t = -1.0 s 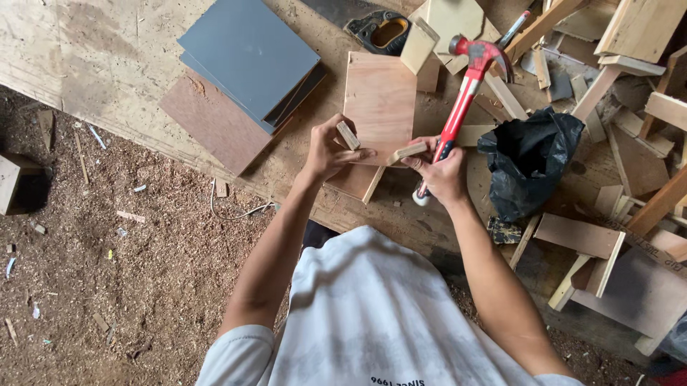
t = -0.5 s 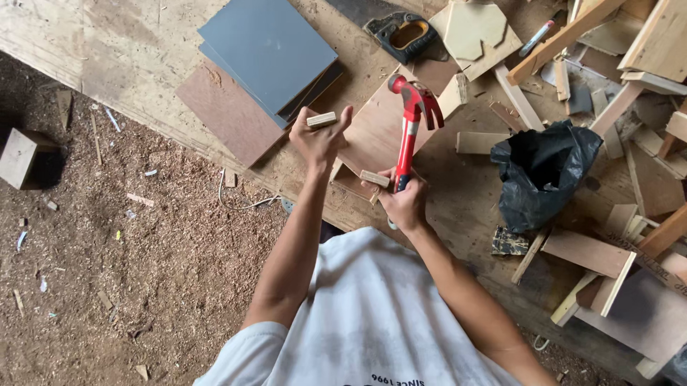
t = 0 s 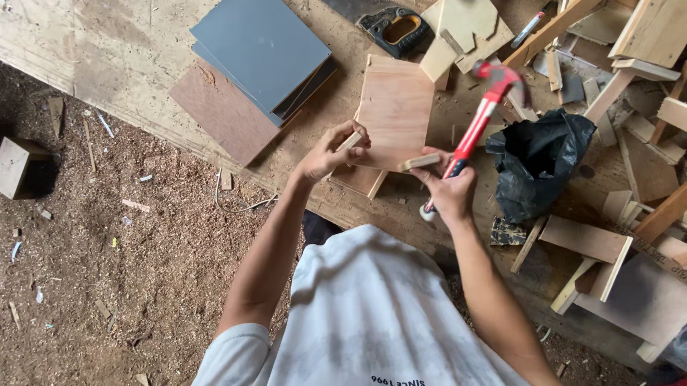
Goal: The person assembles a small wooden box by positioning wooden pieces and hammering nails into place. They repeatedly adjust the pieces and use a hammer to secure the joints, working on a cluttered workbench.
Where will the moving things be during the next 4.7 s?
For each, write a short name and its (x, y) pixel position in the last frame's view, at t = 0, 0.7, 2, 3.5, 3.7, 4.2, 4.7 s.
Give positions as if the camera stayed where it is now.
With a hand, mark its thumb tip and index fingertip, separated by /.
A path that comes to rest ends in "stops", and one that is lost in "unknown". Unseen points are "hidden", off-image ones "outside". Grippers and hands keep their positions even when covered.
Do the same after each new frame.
red claw hammer: (477, 127) (468, 95) (426, 126) (598, 176) (390, 149) (431, 151) (475, 176)
plywood panel with attached legs: (394, 113) (394, 103) (373, 34) (370, 54) (376, 1) (487, 92) (487, 92)
short pale wooden slat: (349, 143) (366, 146) (357, 82) (350, 83) (350, 69) (339, 79) (410, 133)
left hand: (358, 145)/(365, 143) (387, 147)/(377, 139) (339, 57)/(345, 80) (326, 52)/(337, 75) (302, 34)/(325, 57) (276, 46)/(303, 61) (395, 86)/(387, 110)
right hand: (414, 170)/(423, 156) (429, 145)/(442, 133) (415, 171)/(418, 174) (473, 188)/(459, 186) (396, 174)/(405, 185) (422, 179)/(425, 194) (448, 201)/(454, 211)

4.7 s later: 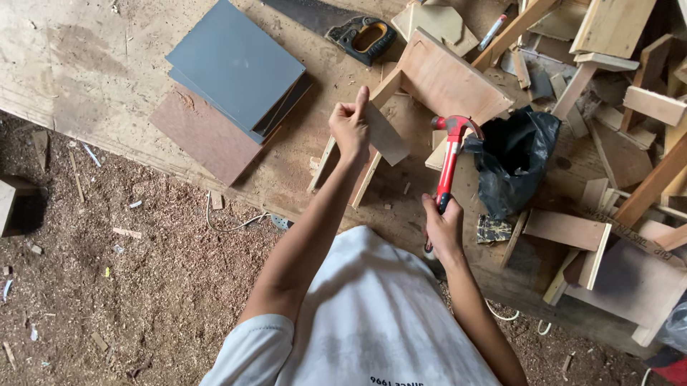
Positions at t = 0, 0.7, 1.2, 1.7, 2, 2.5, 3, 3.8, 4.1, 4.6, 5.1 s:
red claw hammer: (449, 169) (504, 167) (580, 88) (550, 71) (544, 79) (486, 107) (430, 158) (447, 191) (452, 188) (449, 180) (449, 181)
plywood panel with attached legs: (451, 84) (451, 84) (451, 84) (461, 97) (461, 100) (383, 119) (338, 142) (350, 144) (357, 155) (359, 144) (369, 150)
short pale wooden slat: (384, 134) (450, 193) (499, 119) (479, 108) (467, 102) (450, 93) stops
left hand: (362, 89)/(358, 113) (456, 153)/(441, 163) (391, 122)/(380, 124) (384, 117)/(375, 121) (419, 72)/(405, 73) (362, 47)/(361, 28) (345, 77)/(343, 72) (359, 93)/(359, 68) (364, 95)/(332, 63) (391, 160)/(344, 119) (402, 176)/(366, 122)
right hand: (425, 197)/(432, 206) (471, 204)/(482, 208) (528, 130)/(540, 134) (506, 108)/(520, 95) (500, 115)/(517, 109) (448, 146)/(453, 141) (403, 185)/(404, 187) (425, 214)/(432, 217) (435, 214)/(441, 216) (439, 207)/(440, 211) (437, 204)/(439, 209)

